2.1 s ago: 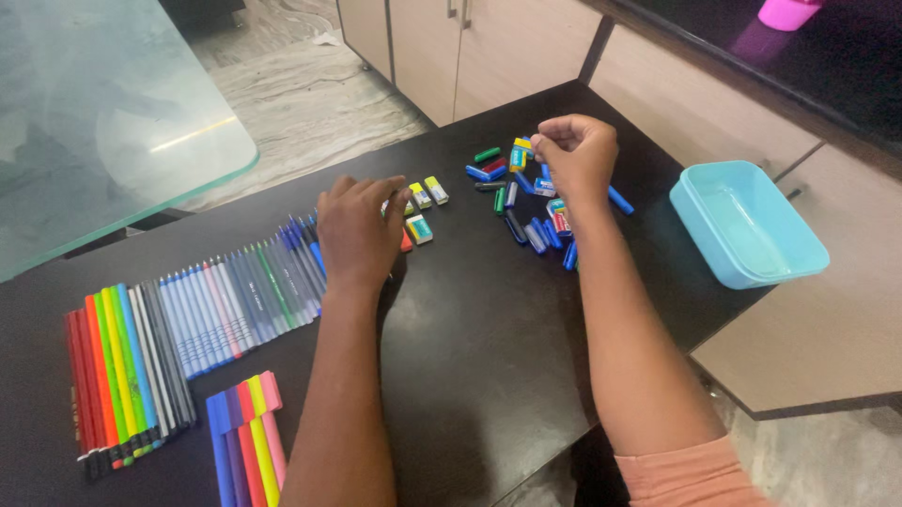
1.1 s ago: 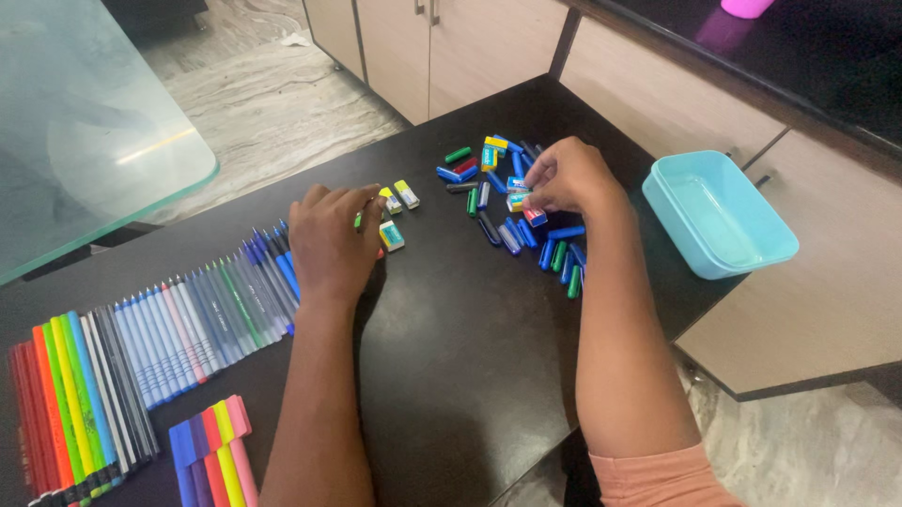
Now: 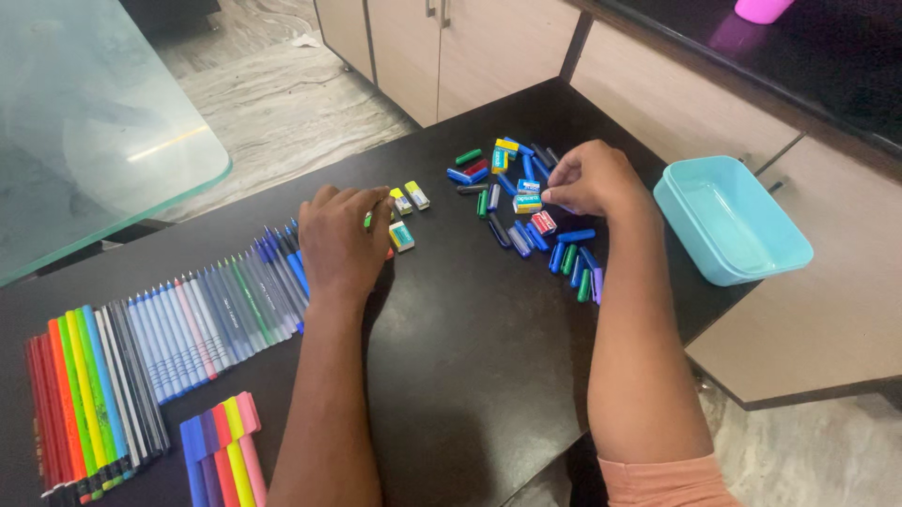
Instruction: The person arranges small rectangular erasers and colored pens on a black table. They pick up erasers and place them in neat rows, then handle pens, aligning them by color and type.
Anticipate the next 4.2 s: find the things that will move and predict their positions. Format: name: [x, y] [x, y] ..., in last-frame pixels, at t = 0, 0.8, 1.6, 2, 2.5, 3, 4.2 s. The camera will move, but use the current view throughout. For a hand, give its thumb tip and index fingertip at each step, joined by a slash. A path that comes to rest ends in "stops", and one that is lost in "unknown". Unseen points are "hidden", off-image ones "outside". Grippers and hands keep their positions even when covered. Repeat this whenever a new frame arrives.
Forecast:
teal and yellow sleeved eraser: [527, 203] [502, 174] [420, 230] [416, 227] [415, 227] [432, 232] [432, 230]
right hand: [545, 200]/[553, 186] [502, 190]/[505, 157] [429, 239]/[418, 221] [427, 233]/[419, 221] [426, 233]/[418, 220] [441, 242]/[430, 224] [526, 159]/[529, 159]

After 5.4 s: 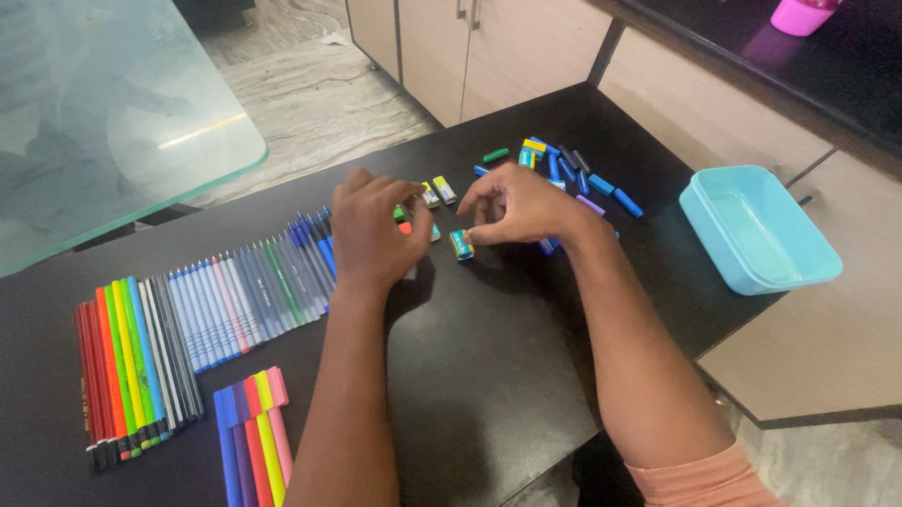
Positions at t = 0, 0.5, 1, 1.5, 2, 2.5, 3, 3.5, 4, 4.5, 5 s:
teal and yellow sleeved eraser: [461, 245] [436, 262] [423, 267] stops
blue sleeved eraser: [557, 184] [557, 184] [557, 184] [557, 184] [557, 184] [557, 184] [548, 187] [549, 188] [550, 190] [464, 194] [451, 221]
left hand: [420, 200]/[422, 189] [373, 176]/[372, 169] [372, 174]/[371, 168] [375, 178]/[375, 169] [379, 182]/[378, 172] [396, 190]/[397, 184] stops
right hand: [473, 241]/[465, 220] [451, 272]/[441, 251] [439, 274]/[429, 253] [438, 279]/[430, 251] [434, 249]/[446, 237] [562, 182]/[542, 170] [554, 189]/[549, 174] [557, 192]/[553, 177] [554, 203]/[557, 181] [461, 206]/[466, 186] [457, 238]/[448, 210]

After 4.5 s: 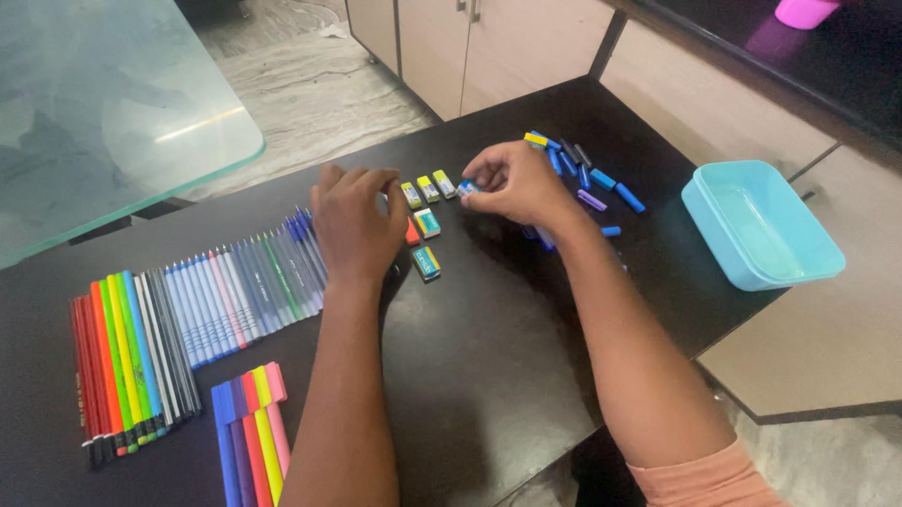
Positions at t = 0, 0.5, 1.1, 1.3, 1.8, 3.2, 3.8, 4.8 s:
blue sleeved eraser: [467, 189] [453, 216] [444, 213] stops
red and white eraser: [569, 216] [569, 216] [569, 216] [569, 216] [569, 216] [565, 211] hidden [455, 201]
left hand: [395, 184]/[396, 178] [393, 182]/[394, 177] [393, 184]/[394, 179] [394, 185]/[395, 178] [395, 186]/[396, 179] [434, 201]/[430, 183] [449, 216]/[448, 177] [432, 198]/[433, 185]
right hand: [464, 201]/[468, 182] [460, 233]/[451, 206] [450, 227]/[445, 203] [450, 227]/[445, 203] [450, 227]/[444, 203] [559, 204]/[560, 184] [445, 188]/[456, 159] [454, 204]/[464, 193]

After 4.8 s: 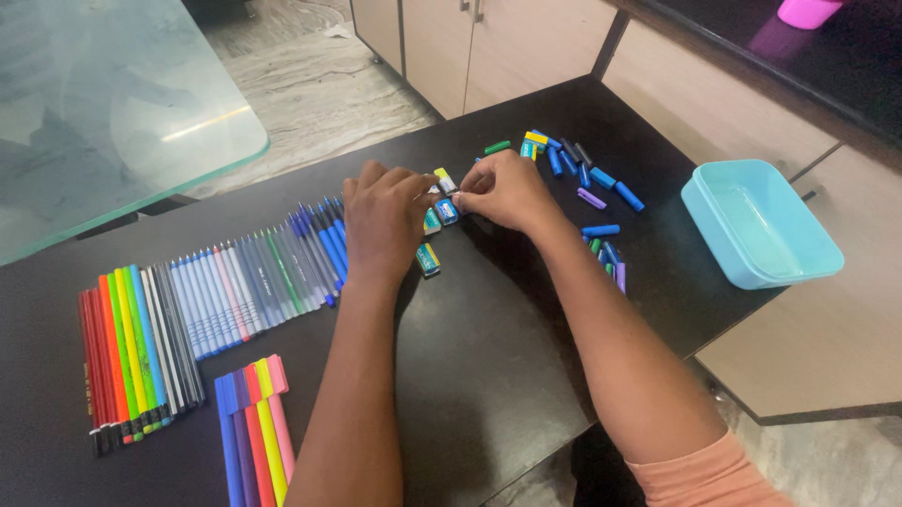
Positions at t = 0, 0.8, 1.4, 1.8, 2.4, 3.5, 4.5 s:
teal and yellow sleeved eraser: [536, 137] [536, 137] [536, 137] [536, 137] [536, 137] [540, 142] [437, 183]
left hand: [436, 195]/[437, 182] [447, 220]/[445, 198] [449, 224]/[446, 200] [451, 217]/[446, 198] [453, 203]/[449, 192] [438, 199]/[437, 188] [442, 204]/[433, 172]
right hand: [457, 202]/[467, 191] [468, 210]/[460, 195] [463, 208]/[463, 198] [468, 206]/[467, 189] [550, 142]/[549, 135] [546, 151]/[545, 139] [443, 178]/[444, 169]

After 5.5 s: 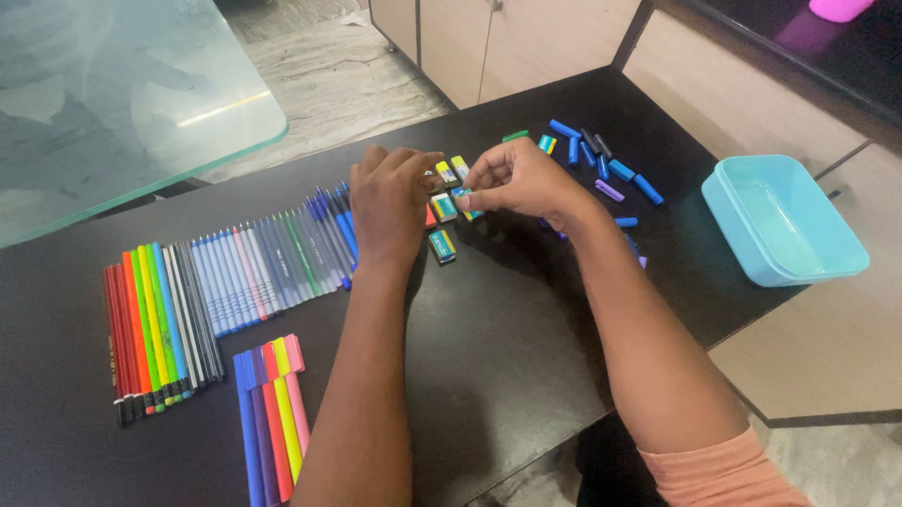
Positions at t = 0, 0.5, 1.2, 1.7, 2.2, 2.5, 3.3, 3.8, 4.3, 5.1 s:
teal and yellow sleeved eraser: [467, 203] [469, 237] [461, 234] stops
teal and yellow sleeved eraser: [547, 144] [547, 144] [547, 144] [547, 144] [547, 144] [547, 144] [547, 144] [547, 148] [554, 143] [459, 171]
left hand: [439, 178]/[441, 158] [438, 179]/[442, 157] [435, 178]/[441, 158] [435, 177]/[441, 158] [438, 178]/[442, 157] [438, 179]/[442, 158] [449, 177]/[446, 166] [449, 177]/[446, 166] [448, 176]/[447, 168] [468, 196]/[452, 146]
right hand: [463, 204]/[468, 193] [463, 229]/[468, 224] [464, 232]/[465, 220] [462, 231]/[464, 221] [462, 232]/[463, 221] [459, 211]/[469, 206] [550, 137]/[555, 133] [548, 143]/[550, 128] [545, 149]/[550, 122] [458, 159]/[463, 165]

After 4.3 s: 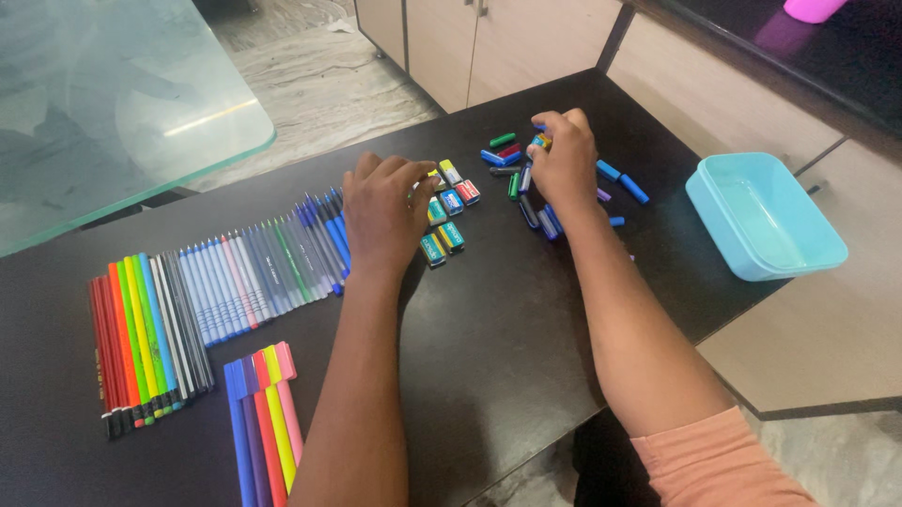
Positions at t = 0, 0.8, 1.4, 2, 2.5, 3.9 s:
teal and yellow sleeved eraser: [540, 144] [445, 173] [446, 171] [466, 224] stops
left hand: [435, 178]/[435, 170] [456, 198]/[439, 148] [445, 196]/[437, 147] [421, 182]/[426, 154] [425, 179]/[426, 155] [416, 172]/[420, 156]
right hand: [532, 150]/[536, 123] [445, 161]/[450, 166] [446, 178]/[449, 164] [459, 226]/[472, 214] [455, 218]/[471, 210] [460, 245]/[452, 218]

